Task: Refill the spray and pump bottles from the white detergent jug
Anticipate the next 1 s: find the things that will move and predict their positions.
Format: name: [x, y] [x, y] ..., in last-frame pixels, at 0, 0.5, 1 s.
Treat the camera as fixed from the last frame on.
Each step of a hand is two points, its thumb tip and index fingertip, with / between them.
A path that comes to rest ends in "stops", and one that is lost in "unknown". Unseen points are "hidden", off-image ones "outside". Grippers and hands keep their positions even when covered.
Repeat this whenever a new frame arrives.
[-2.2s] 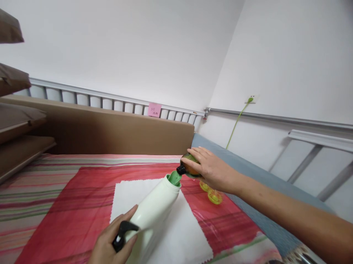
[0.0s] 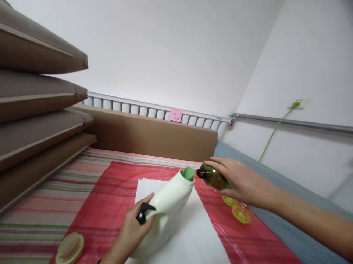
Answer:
white detergent jug: [165, 213] [165, 191] [171, 191]
dark green bottle: [215, 175] [206, 220] [192, 231]
black pump head: [144, 212] [144, 195] [140, 209]
left hand: [151, 215]/[153, 195] [154, 194]/[150, 184] [153, 201]/[144, 195]
right hand: [224, 184]/[205, 165] [207, 229]/[206, 202] [194, 241]/[192, 213]

